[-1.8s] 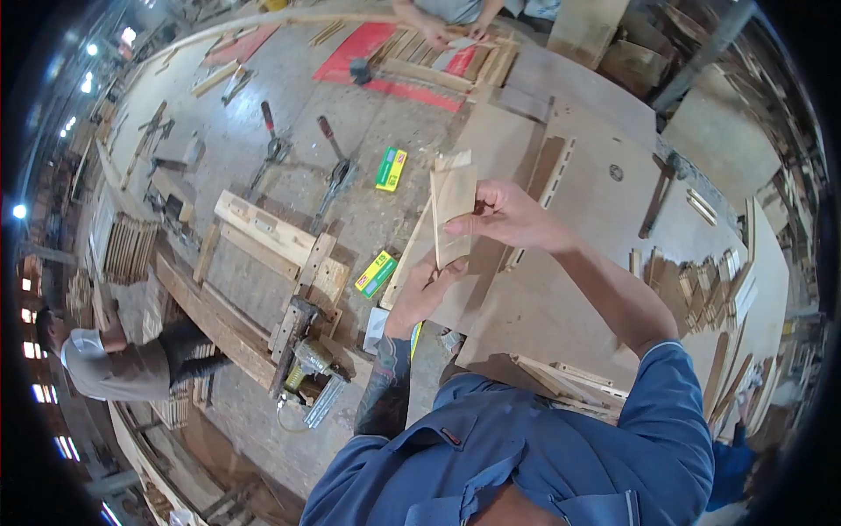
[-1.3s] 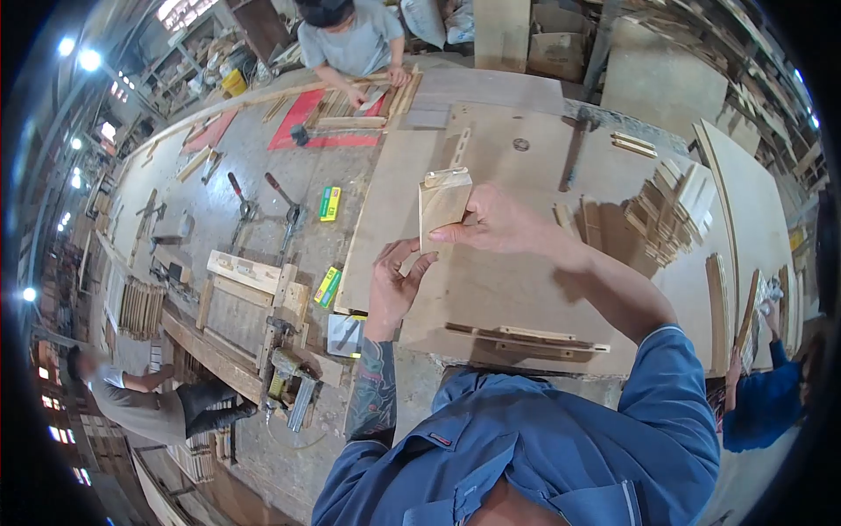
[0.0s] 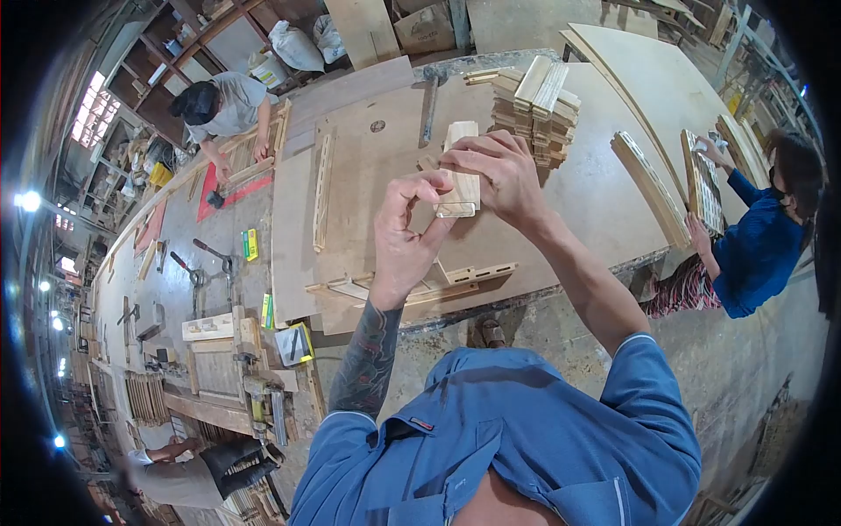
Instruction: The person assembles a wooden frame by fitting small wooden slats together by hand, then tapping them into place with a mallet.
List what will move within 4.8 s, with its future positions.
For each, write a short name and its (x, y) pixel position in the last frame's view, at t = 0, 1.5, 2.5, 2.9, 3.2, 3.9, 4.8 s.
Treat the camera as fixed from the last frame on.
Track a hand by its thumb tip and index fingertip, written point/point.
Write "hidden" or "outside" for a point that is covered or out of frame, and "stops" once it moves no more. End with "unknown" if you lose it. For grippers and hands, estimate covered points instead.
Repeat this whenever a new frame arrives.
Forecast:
pale wooden slat: (457, 184) (438, 233) (424, 264) (426, 262) stops
pale wooden slat: (460, 171) (449, 231) (461, 259) (471, 261) (469, 262) (452, 267) (456, 269)
brown wooden slat: (440, 182) (440, 182) (440, 182) (440, 182) (440, 182) (440, 182) (470, 189)
left hand: (456, 213)/(435, 199) (444, 232)/(435, 210) (433, 274)/(413, 226) (455, 265)/(451, 250) (452, 265)/(448, 256) (441, 272)/(436, 252) (440, 273)/(437, 260)
right hand: (469, 173)/(450, 158) (458, 259)/(460, 235) (459, 274)/(455, 265) (466, 277)/(458, 269) (469, 278)/(459, 271) (500, 237)/(495, 226) (468, 212)/(476, 205)

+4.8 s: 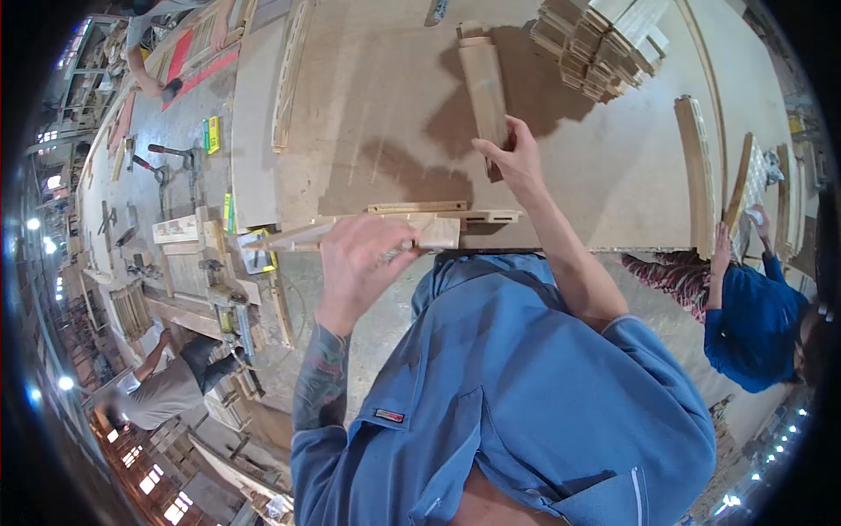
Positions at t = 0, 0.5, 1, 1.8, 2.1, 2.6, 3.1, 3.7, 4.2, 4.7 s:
pale wooden slat: (405, 234) (406, 238) (413, 250) (423, 210) (414, 216) (399, 238) stops
pale wooden slat: (439, 233) (442, 225) (445, 236) (444, 229) (439, 229) (439, 229) (439, 229) (439, 229) (443, 225) (462, 230)
brown wooden slat: (485, 103) (539, 240) (554, 250) (541, 153) (545, 157) (585, 188) (559, 227) (566, 176) (560, 173) (560, 173)
left hand: (414, 251)/(412, 236) (420, 248)/(409, 230) (437, 248)/(432, 237) (431, 264)/(425, 242) (419, 261)/(388, 222) (399, 250)/(394, 232) (403, 246)/(394, 229) (396, 246)/(388, 223) stops
right hand: (476, 141)/(489, 130) (528, 234)/(520, 227) (538, 251)/(532, 246) (530, 176)/(526, 178) (536, 180)/(531, 181) (548, 200)/(543, 193) (545, 216)/(534, 221) (548, 189)/(558, 172) (439, 258)/(429, 206) (448, 243)/(440, 228)

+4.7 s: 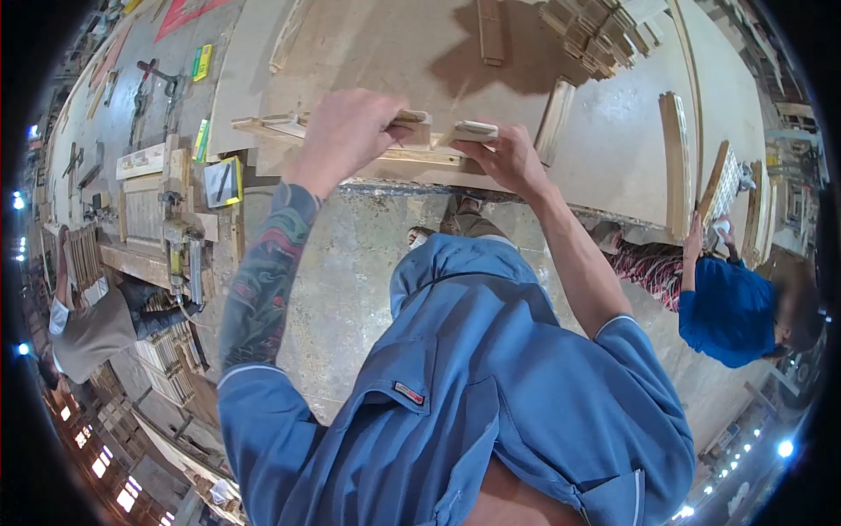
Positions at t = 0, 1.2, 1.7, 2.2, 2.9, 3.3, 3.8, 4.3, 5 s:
pale wooden slat: (473, 134) (529, 124) (502, 117) (500, 136) (476, 136) (485, 138) stops
reddish-brown wooden slat: (490, 32) (490, 32) (490, 32) (490, 32) (490, 32) (490, 32) (486, 60) (471, 102) (442, 129)
left hand: (405, 134)/(405, 117) (398, 130)/(393, 114) (417, 136)/(408, 104) (413, 133)/(399, 116) (482, 148)/(480, 129) (432, 140)/(430, 56) (388, 136)/(391, 104) (396, 127)/(388, 115) (396, 123)/(389, 113)
right hand: (457, 146)/(450, 131) (522, 128)/(518, 118) (497, 128)/(494, 118) (487, 146)/(480, 132) (483, 152)/(487, 143) (510, 82)/(526, 69) (511, 55)/(516, 54) (492, 81)/(499, 75) (463, 120)/(464, 110)

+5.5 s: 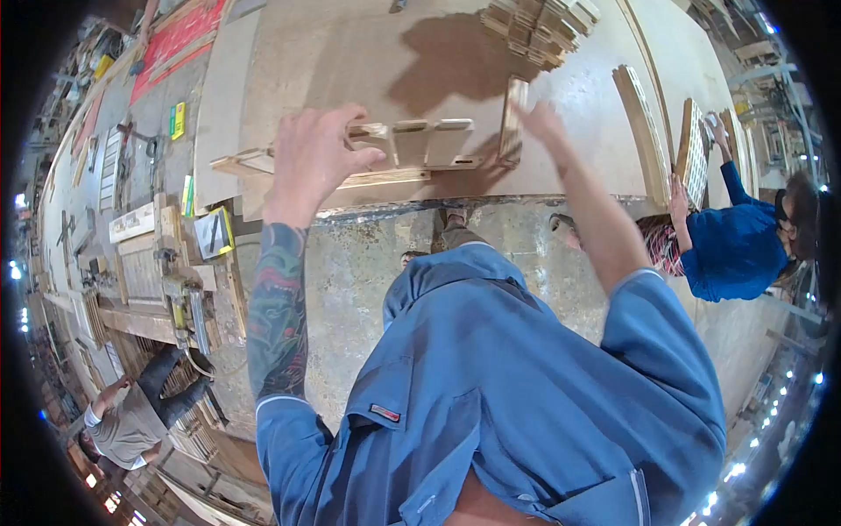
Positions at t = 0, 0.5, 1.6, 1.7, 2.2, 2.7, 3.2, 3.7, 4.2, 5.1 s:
pale wooden slat: (371, 139) (383, 138) hidden hidden (258, 67) (247, 17) (257, 6) (259, 11) (259, 16) (265, 17)
pale wooden slat: (448, 141) (448, 141) (448, 141) (445, 140) (334, 35) outside outside outside outside outside
brown wooden slat: (511, 122) (524, 116) (488, 145) (484, 144) (373, 13) outside outside outside outside outside
reddish-brown wooden slat: (410, 142) (410, 142) (406, 137) (404, 143) (295, 60) outside outside outside outside outside
slotted wooden rail with slats: (348, 162) (348, 162) (367, 168) (365, 164) (300, 119) (271, 48) (275, 42) (269, 48) (282, 50) (280, 46)
rubber mallet: outside outside outside outside outside outside outside outside (404, 13) outside
left hand: (375, 150)/(360, 118) (400, 144)/(389, 132) (399, 145)/(394, 130) (389, 141)/(385, 128) (250, 86)/(235, 86) (258, 18)/(245, 20) (259, 8)/(248, 15) (257, 10)/(242, 22) (249, 15)/(242, 14) (257, 21)/(246, 19)
right hand: (509, 101)/(531, 93) (501, 125)/(501, 124) (472, 164)/(466, 155) (470, 165)/(465, 153) (405, 67)/(399, 58) outside outside outside (408, 29)/(413, 41) outside

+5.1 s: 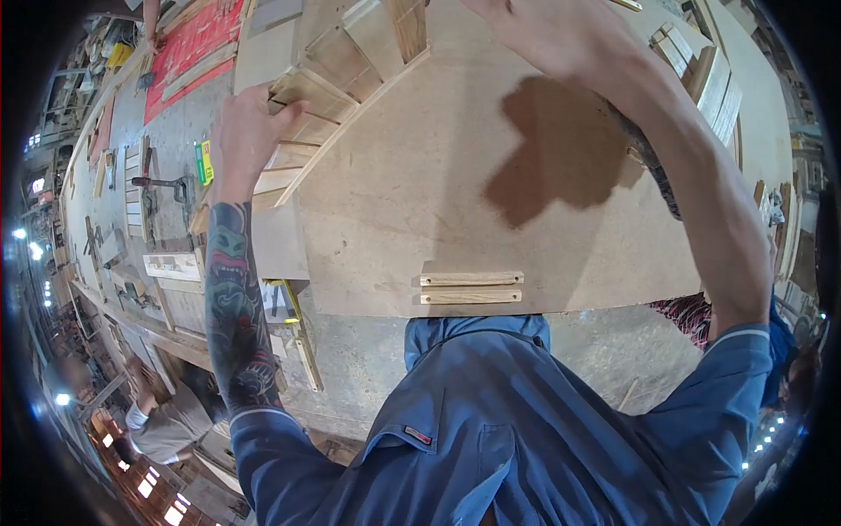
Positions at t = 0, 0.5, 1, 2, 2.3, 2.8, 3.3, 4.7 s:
pale wooden slat: (313, 92) (317, 94) (299, 78) (312, 88) (316, 91) (267, 53) hidden hidden
pale wooden slat: (374, 37) (378, 46) (370, 46) (347, 19) (368, 58) (298, 17) hidden hidden
brown wooden slat: (409, 26) (412, 37) (404, 41) (377, 5) (392, 36) outside hidden hidden
reddish-brown wooden slat: (340, 62) (343, 65) (330, 56) (310, 35) (339, 72) (282, 35) hidden hidden
slotted wooden rail with slats: (342, 126) (344, 126) (344, 119) (325, 72) (275, 34) (216, 33) stops
rubber mallet: (618, 118) (593, 154) (568, 106) (556, 206) (552, 212) (532, 121) outside outside
long slotted wooden rail: (714, 232) (714, 232) (714, 232) (714, 232) (714, 232) (714, 232) (714, 232) (428, 224)
left hand: (301, 104)/(280, 92) (300, 106)/(281, 97) (280, 83)/(262, 69) (265, 48)/(243, 61) (324, 161)/(316, 119) (375, 135)/(358, 119) (462, 272)/(437, 238) (430, 298)/(399, 285)
right hand: outside outside/(465, 5) (547, 125)/(556, 145) (543, 231)/(545, 240) (543, 243)/(547, 237) (523, 200)/(537, 187) (497, 122)/(495, 119) (612, 326)/(615, 313)

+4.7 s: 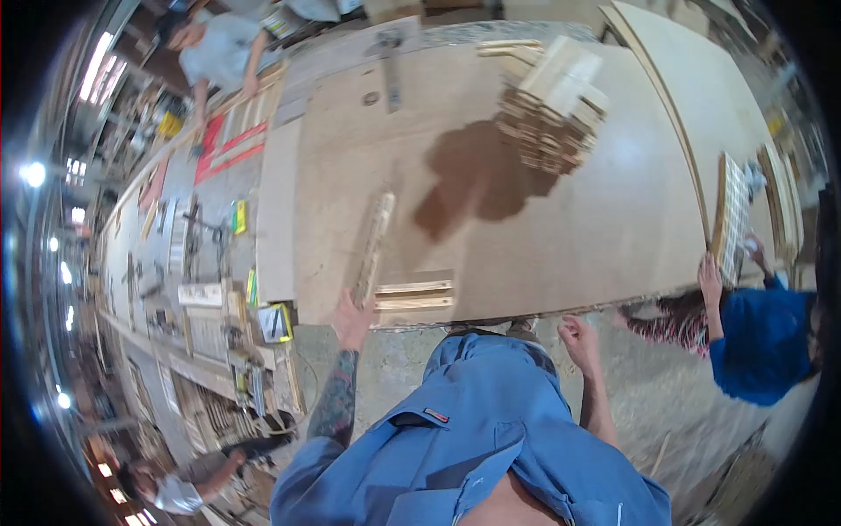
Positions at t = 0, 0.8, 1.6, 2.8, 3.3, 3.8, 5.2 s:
long slotted wooden rail: (374, 247) (326, 189) stops
bundle of wooden slats: (562, 74) (562, 74) (563, 77) (401, 215) (406, 219) (410, 218) (309, 263)
left hand: (374, 301)/(352, 292) (375, 309)/(377, 295) (540, 83)/(522, 87) (394, 223)/(381, 217) (371, 224)/(356, 220) (352, 229)/(345, 221) (303, 275)/(308, 275)
right hand: (560, 329)/(565, 318) (458, 299)/(445, 273) (570, 102)/(582, 110) (414, 222)/(431, 214) (456, 211)/(481, 204) (469, 210)/(492, 199) (325, 308)/(319, 302)

